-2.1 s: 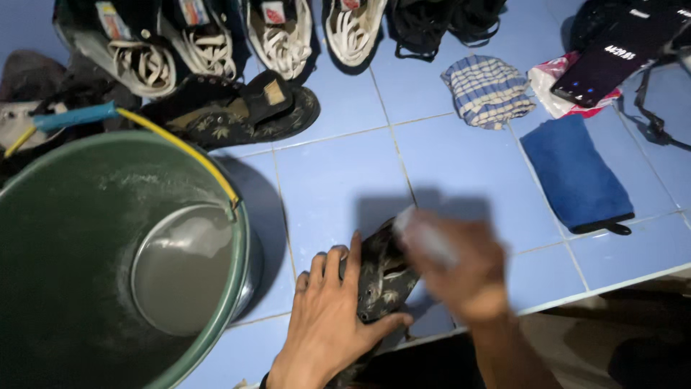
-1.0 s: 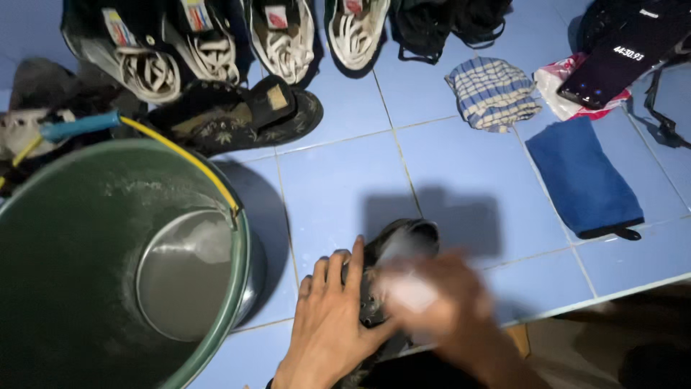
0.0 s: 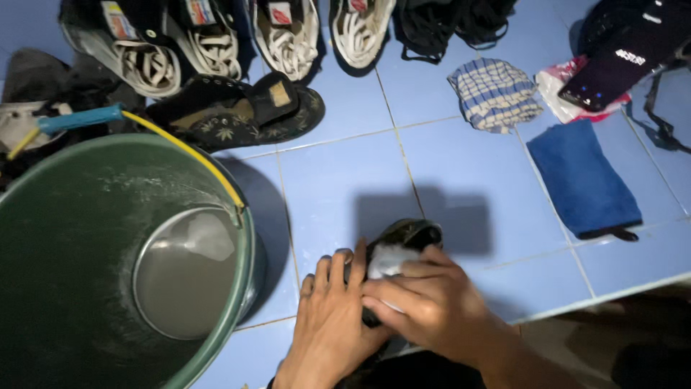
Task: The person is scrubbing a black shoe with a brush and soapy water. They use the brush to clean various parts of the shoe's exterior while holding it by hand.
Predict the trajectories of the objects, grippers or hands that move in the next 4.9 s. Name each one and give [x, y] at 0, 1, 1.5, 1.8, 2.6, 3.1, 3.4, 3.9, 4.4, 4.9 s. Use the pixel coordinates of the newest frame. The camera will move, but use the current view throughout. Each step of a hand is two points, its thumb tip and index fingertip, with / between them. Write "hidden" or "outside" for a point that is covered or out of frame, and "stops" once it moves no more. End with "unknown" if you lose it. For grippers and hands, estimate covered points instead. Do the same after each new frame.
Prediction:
white scrub brush: [392, 277] [395, 293] [394, 270] [412, 250] [429, 232] [419, 237] [431, 230] [440, 234] [440, 233] [427, 244]
left hand: [406, 327]/[362, 248] [390, 327]/[361, 247] [400, 327]/[362, 246] [404, 328]/[362, 245] [414, 324]/[362, 247] [411, 326]/[362, 247] [411, 326]/[361, 248] [412, 325]/[361, 247] [415, 326]/[363, 248] [410, 329]/[366, 249]
right hand: [392, 292]/[377, 280] [388, 298]/[391, 266] [377, 277]/[379, 256] [393, 279]/[396, 259] [403, 269]/[399, 253] [398, 271]/[393, 258] [405, 257]/[405, 243] [418, 275]/[422, 250] [412, 267]/[410, 254] [407, 281]/[398, 270]

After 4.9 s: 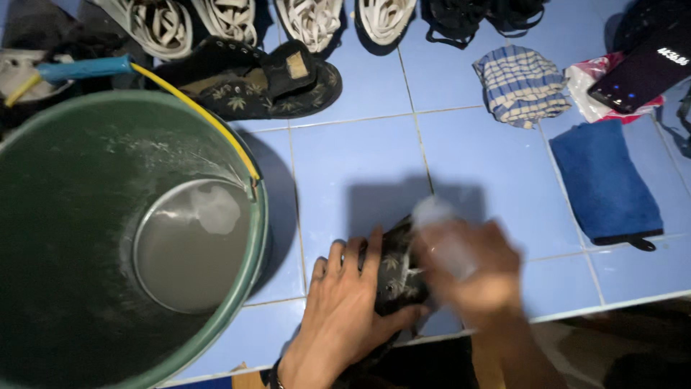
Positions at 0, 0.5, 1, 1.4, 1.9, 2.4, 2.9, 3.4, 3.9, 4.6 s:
white scrub brush: [444, 236] [458, 229] [563, 199] [458, 267] [427, 272] [437, 248] [424, 257] [446, 276] [477, 256] [480, 253]
right hand: [420, 272]/[411, 260] [433, 245]/[437, 229] [591, 220]/[568, 192] [424, 293]/[459, 265] [402, 277]/[413, 261] [416, 259]/[433, 247] [401, 276]/[410, 262] [445, 302]/[434, 279] [448, 259]/[444, 251] [453, 261]/[448, 248]

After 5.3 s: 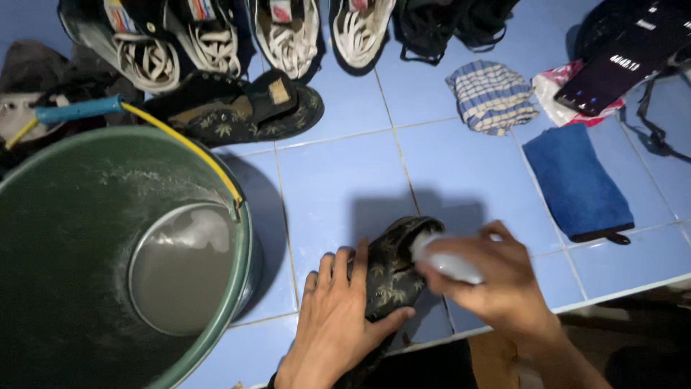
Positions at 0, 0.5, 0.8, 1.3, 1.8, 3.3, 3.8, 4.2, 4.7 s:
white scrub brush: [445, 259] [429, 243] [417, 259] [446, 230] [480, 244] [526, 236] [505, 244] [451, 212] [446, 203]
black leaf-patterned shoe: [387, 289] [386, 288] [384, 289] [387, 287] [388, 287] [398, 283] [400, 261] stops
left hand: [413, 317]/[366, 244] [413, 317]/[366, 244] [414, 316]/[365, 245] [413, 317]/[367, 243] [415, 314]/[365, 242] [416, 329]/[396, 223] [416, 300]/[389, 206] [418, 290]/[389, 207] [420, 294]/[388, 206]
right hand: [436, 262]/[446, 248] [410, 246]/[417, 231] [403, 262]/[402, 245] [425, 232]/[428, 228] [444, 257]/[463, 236] [585, 235]/[560, 232] [557, 221]/[513, 225] [417, 255]/[442, 241] [413, 250]/[418, 237]

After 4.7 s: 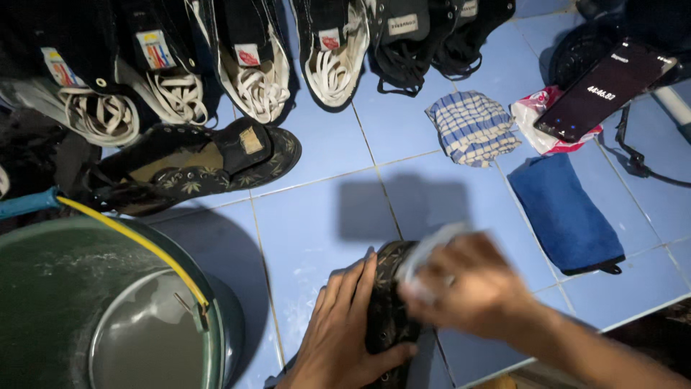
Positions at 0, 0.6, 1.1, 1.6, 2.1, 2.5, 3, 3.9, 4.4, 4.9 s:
white scrub brush: [434, 260] [428, 266] [427, 260] [443, 227] [453, 235] [422, 271] [428, 265] [411, 266] [404, 271] [419, 268]
black leaf-patterned shoe: [391, 320] [389, 320] [388, 324] [391, 321] [393, 321] [388, 322] [390, 324] [390, 336] [391, 341] [389, 335]
left hand: [414, 356]/[373, 261] [409, 352]/[375, 261] [410, 351]/[372, 263] [411, 345]/[370, 265] stops
right hand: [404, 314]/[408, 300] [404, 299]/[424, 284] [399, 292]/[422, 284] [399, 282]/[424, 272] [416, 287]/[411, 285] [388, 301]/[417, 301] [400, 302]/[416, 298] [392, 303]/[402, 293] [408, 311]/[408, 285] [399, 300]/[405, 289]

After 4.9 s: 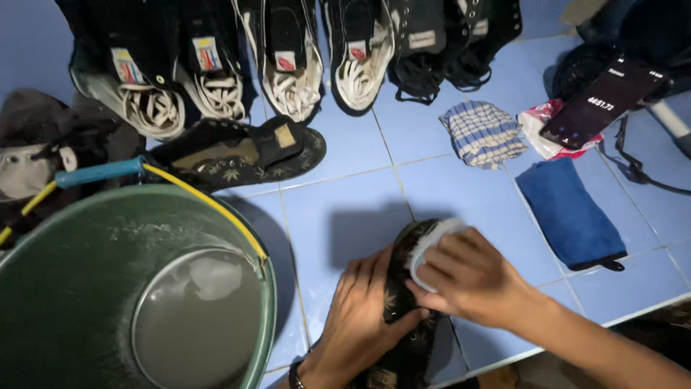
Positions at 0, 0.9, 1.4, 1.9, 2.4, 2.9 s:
white scrub brush: [436, 252] [446, 210] [445, 209] [455, 220] [447, 228] [425, 231]
right hand: [418, 281]/[423, 270] [415, 253]/[414, 255] [414, 267]/[427, 245] [422, 280]/[426, 264] [415, 265]/[424, 252] [399, 265]/[408, 265]

